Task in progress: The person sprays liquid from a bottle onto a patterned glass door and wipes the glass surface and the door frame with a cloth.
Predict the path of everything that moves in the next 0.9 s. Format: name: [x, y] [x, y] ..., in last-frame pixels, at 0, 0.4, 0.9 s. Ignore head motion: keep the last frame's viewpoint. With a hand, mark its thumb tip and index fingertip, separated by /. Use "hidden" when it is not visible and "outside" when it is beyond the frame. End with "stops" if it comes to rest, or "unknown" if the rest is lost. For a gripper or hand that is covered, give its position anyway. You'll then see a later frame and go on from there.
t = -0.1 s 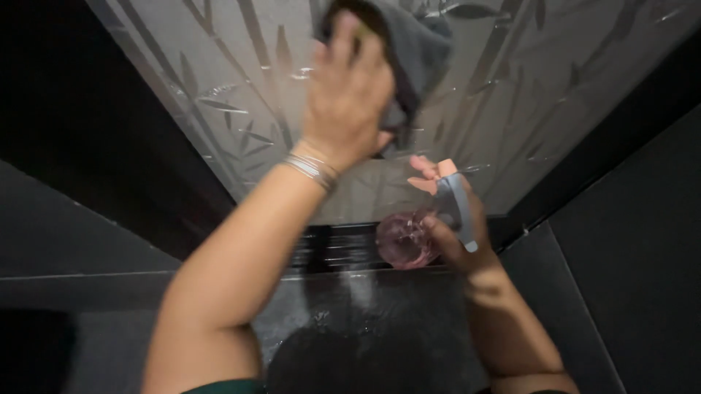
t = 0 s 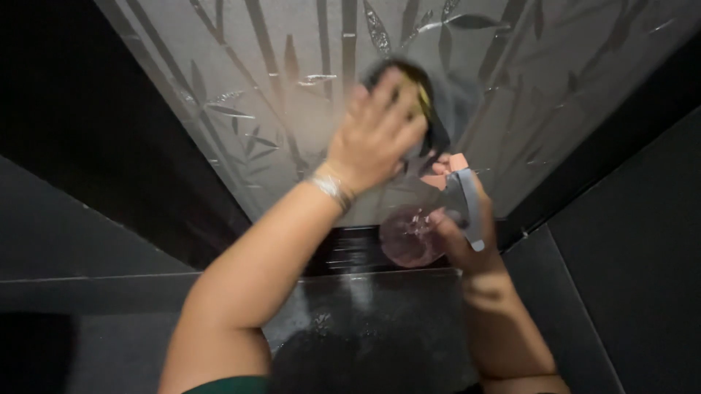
gray and yellow cleaning cloth: [425, 109] [328, 162] [397, 126]
pink spray bottle with gray trigger head: [430, 222] [403, 226] [398, 218]
left hand: [402, 140]/[418, 117] [316, 195]/[326, 158] [390, 155]/[404, 117]
right hand: [432, 215]/[448, 159] [396, 218]/[398, 166] [400, 204]/[416, 163]

